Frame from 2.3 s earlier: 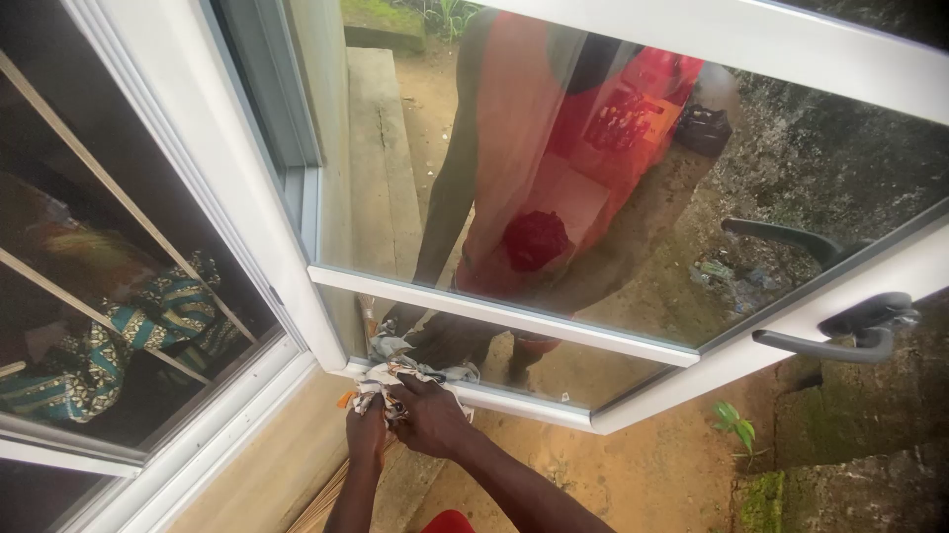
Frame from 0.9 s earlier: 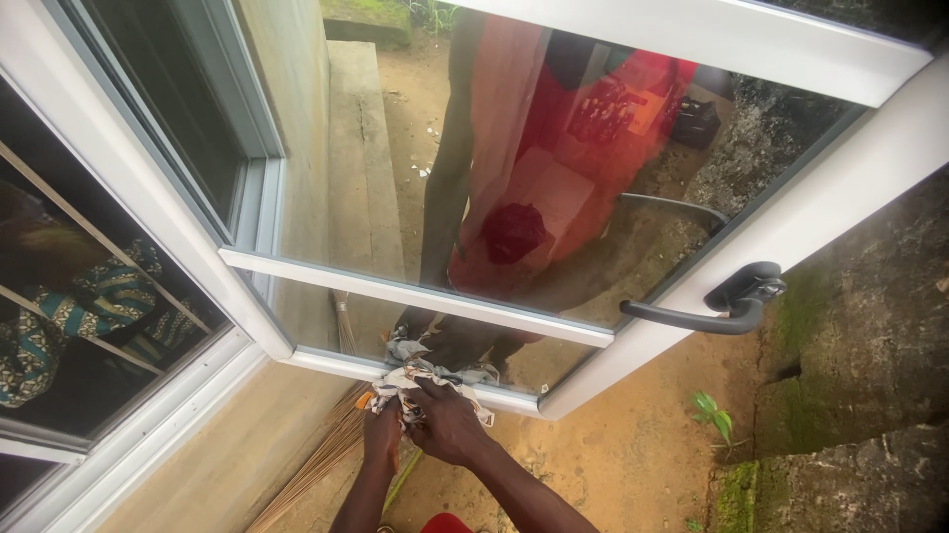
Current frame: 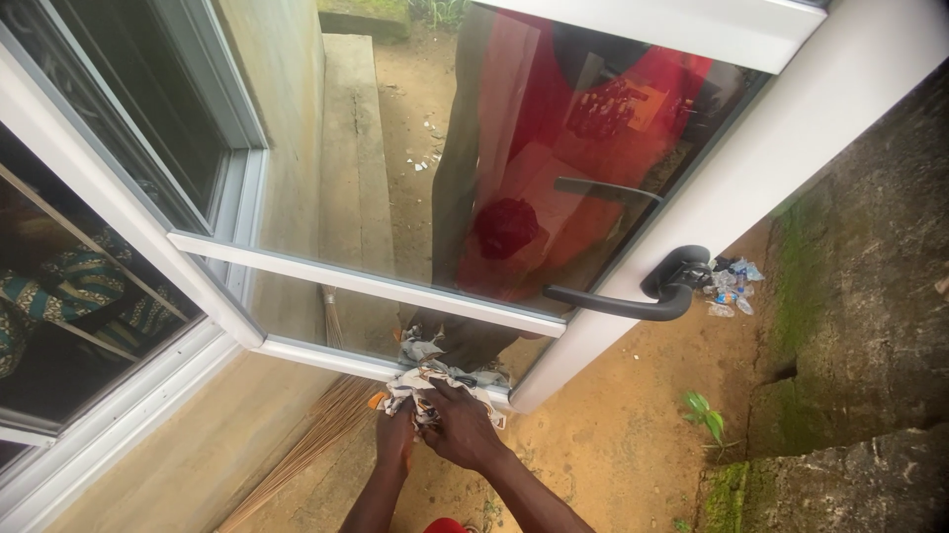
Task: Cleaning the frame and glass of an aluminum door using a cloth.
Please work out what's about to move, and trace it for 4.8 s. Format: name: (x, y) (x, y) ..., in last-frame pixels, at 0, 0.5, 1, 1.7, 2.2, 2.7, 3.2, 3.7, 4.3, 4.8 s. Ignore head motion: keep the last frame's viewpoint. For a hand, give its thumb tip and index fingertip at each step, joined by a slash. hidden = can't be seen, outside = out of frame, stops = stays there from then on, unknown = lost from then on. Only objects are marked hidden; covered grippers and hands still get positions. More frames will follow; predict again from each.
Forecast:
white, orange and black patterned cloth: (430, 389) (448, 395) (465, 408) (489, 401) (510, 388) (513, 375) (509, 367) (477, 352) (441, 336) (411, 328)
white aluminum-framed glass door with black handle: (445, 170) (424, 165) (407, 168) (401, 173) (415, 175) (416, 180) (425, 179) (425, 173) (430, 174) (445, 176)
left hand: (408, 399)/(412, 390) (428, 404)/(431, 397) (446, 414)/(452, 411) (472, 412)/(472, 400) (496, 399)/(488, 380) (491, 383)/(480, 355) (498, 376)/(491, 353) (469, 363)/(463, 344) (427, 347)/(430, 335) (395, 346)/(401, 334)
right hand: (429, 434)/(422, 390) (451, 439)/(445, 396) (468, 456)/(465, 408) (480, 451)/(493, 394) (504, 433)/(526, 377) (508, 424)/(538, 364) (507, 408)/(537, 348) (475, 394)/(499, 338) (423, 375)/(448, 320) (385, 369)/(407, 313)

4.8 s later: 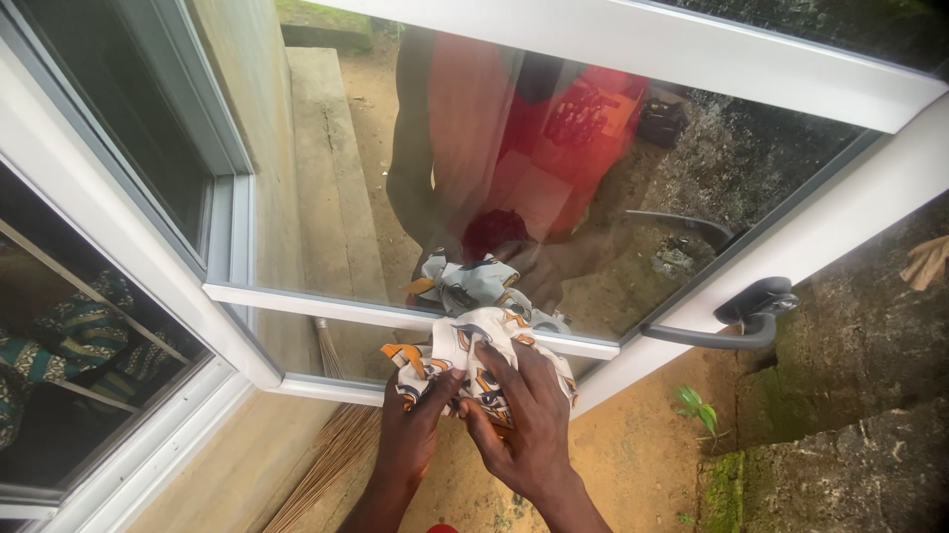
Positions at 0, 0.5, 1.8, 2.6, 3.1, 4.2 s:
white, orange and black patterned cloth: (474, 355) (429, 350) (289, 328) (227, 338) (227, 352) (277, 379)
white aluminum-framed glass door with black handle: (497, 204) (501, 200) (505, 189) (498, 184) (501, 177) (526, 181)
left hand: (453, 373)/(454, 360) (409, 368)/(410, 352) (273, 351)/(267, 336) (235, 357)/(224, 345) (237, 370)/(230, 359) (275, 396)/(266, 385)
right hand: (464, 402)/(484, 345) (414, 403)/(433, 338) (275, 388)/(269, 321) (247, 390)/(229, 324) (251, 396)/(233, 336) (283, 424)/(267, 371)

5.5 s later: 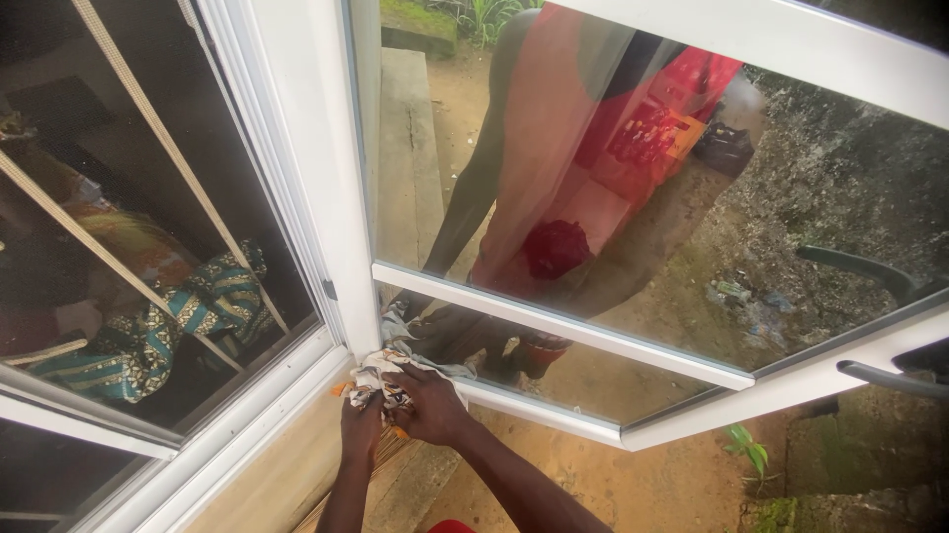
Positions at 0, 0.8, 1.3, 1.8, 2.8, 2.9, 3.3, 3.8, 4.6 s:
white, orange and black patterned cloth: (391, 381) (420, 375) (440, 361) (464, 358) (511, 365) (513, 366) (526, 373) (537, 383) (550, 394)
white aluminum-framed glass door with black handle: (627, 192) (620, 201) (623, 201) (618, 204) (614, 202) (610, 201) (604, 205) (599, 206) (590, 202)
left hand: (378, 392)/(378, 384) (414, 382)/(409, 374) (438, 371)/(435, 364) (459, 370)/(455, 363) (507, 377)/(495, 364) (510, 380)/(499, 368) (522, 389)/(509, 376) (533, 396)/(521, 387) (544, 405)/(533, 392)
right hand: (394, 414)/(386, 375) (429, 413)/(430, 365) (446, 404)/(457, 351) (470, 401)/(481, 344) (518, 402)/(530, 351) (521, 403)/(532, 353) (536, 410)/(547, 364) (548, 416)/(558, 376) (558, 427)/(566, 388)

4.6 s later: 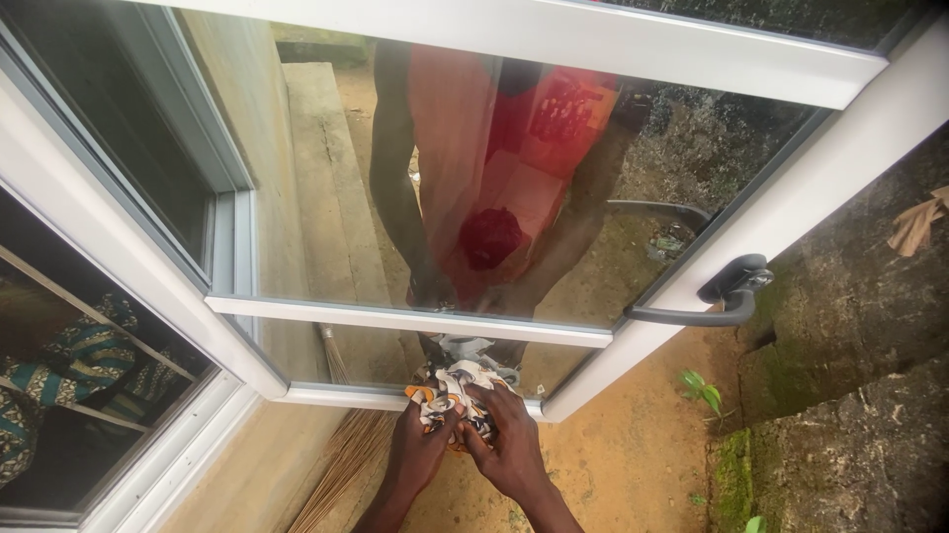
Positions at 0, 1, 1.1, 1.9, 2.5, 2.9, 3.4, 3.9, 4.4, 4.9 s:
white, orange and black patterned cloth: (460, 395) (508, 381) (513, 381) (510, 386) (504, 394) (497, 400) (496, 405) (501, 409) (512, 401) (537, 394)
white aluminum-framed glass door with black handle: (467, 195) (448, 195) (444, 195) (424, 185) (422, 178) (413, 173) (409, 173) (416, 177) stops
left hand: (458, 407)/(449, 395) (504, 400)/(496, 370) (512, 402)/(501, 366) (516, 407)/(500, 373) (510, 412)/(495, 388) (503, 417)/(491, 402) (502, 418)/(491, 409) (506, 420)/(492, 408) (520, 418)/(506, 398) (541, 412)/(527, 381)
right hand: (464, 428)/(469, 387) (510, 406)/(526, 365) (514, 407)/(531, 364) (515, 414)/(527, 372) (504, 415)/(515, 384) (499, 419)/(509, 391) (498, 429)/(507, 397) (501, 431)/(510, 400) (517, 419)/(528, 394) (545, 412)/(554, 384)

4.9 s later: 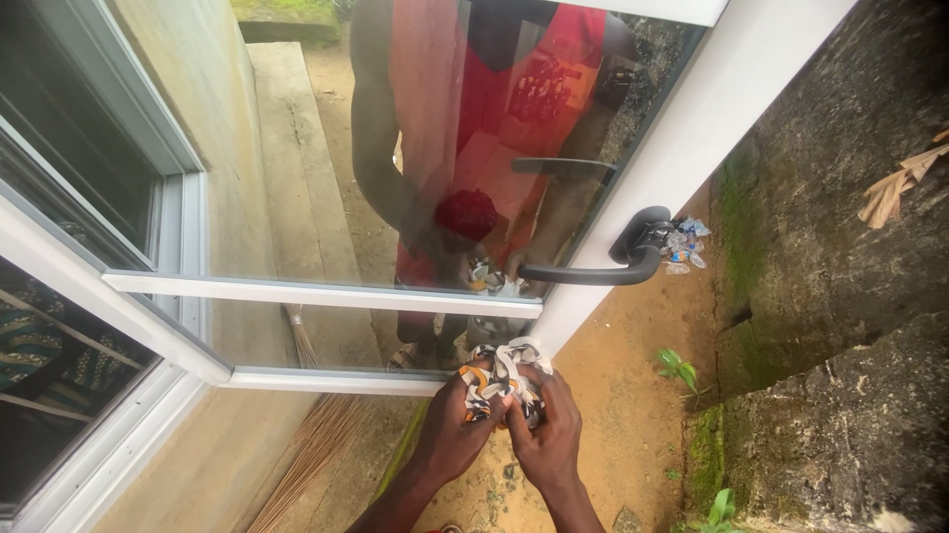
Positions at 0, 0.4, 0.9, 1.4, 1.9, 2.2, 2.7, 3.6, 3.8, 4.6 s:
white, orange and black patterned cloth: (504, 379) (516, 371) (523, 366) (522, 376) (509, 386) (501, 395) (492, 402) (452, 402) (434, 402) (345, 396)
white aluminum-framed glass door with black handle: (378, 154) (371, 152) (369, 154) (373, 159) (373, 155) (371, 154) (374, 154) (430, 177) (443, 177) (452, 160)
left hand: (507, 396)/(495, 366) (520, 388)/(510, 354) (523, 388)/(505, 347) (525, 395)/(517, 363) (515, 402)/(504, 376) (505, 407)/(496, 387) (499, 413)/(487, 397) (456, 413)/(448, 401) (439, 413)/(430, 404) (354, 407)/(348, 388)
right hand: (511, 396)/(520, 369) (525, 386)/(535, 357) (533, 381)/(543, 350) (530, 387)/(542, 361) (519, 399)/(527, 376) (509, 406)/(516, 386) (495, 428)/(504, 394) (453, 428)/(461, 392) (437, 430)/(446, 390) (345, 435)/(353, 381)

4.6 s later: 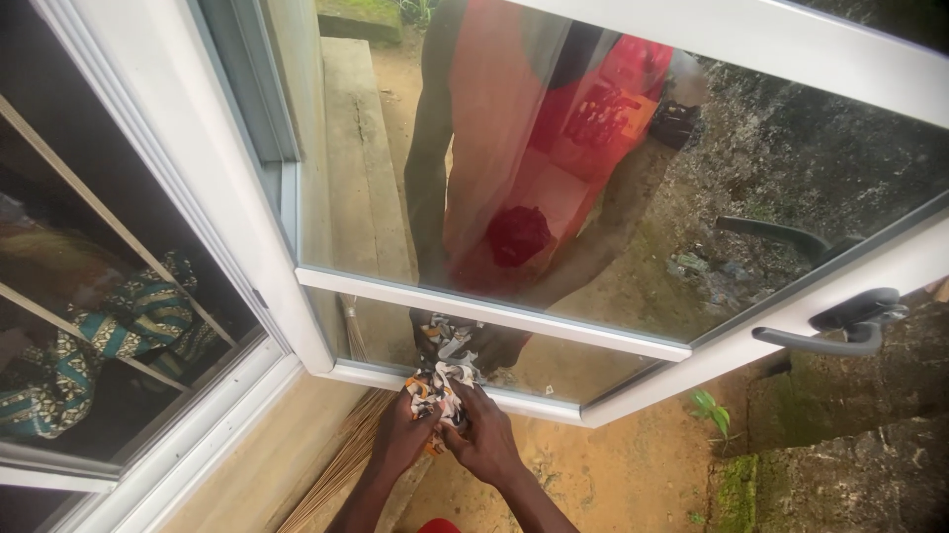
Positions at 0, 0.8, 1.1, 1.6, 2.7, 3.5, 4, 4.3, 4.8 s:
white, orange and black patterned cloth: (437, 392) (358, 371) (338, 357) (320, 347) (360, 360) (391, 377) (417, 394) (432, 399) (467, 406)
white aluminum-framed glass door with black handle: (564, 181) (569, 187) (569, 186) (572, 187) (570, 198) (559, 196) (534, 193) (531, 192) (501, 188)
left hand: (441, 403)/(431, 384) (360, 380)/(348, 359) (338, 366)/(320, 339) (323, 363)/(284, 325) (367, 374)/(347, 335) (396, 390)/(379, 357) (420, 404)/(406, 376) (433, 404)/(420, 379) (469, 413)/(456, 394)
right hand: (444, 429)/(452, 379) (361, 416)/(373, 353) (341, 408)/(353, 334) (332, 401)/(347, 316) (368, 421)/(384, 341) (398, 427)/(410, 360) (424, 440)/(436, 378) (441, 439)/(452, 384) (479, 447)/(486, 394)

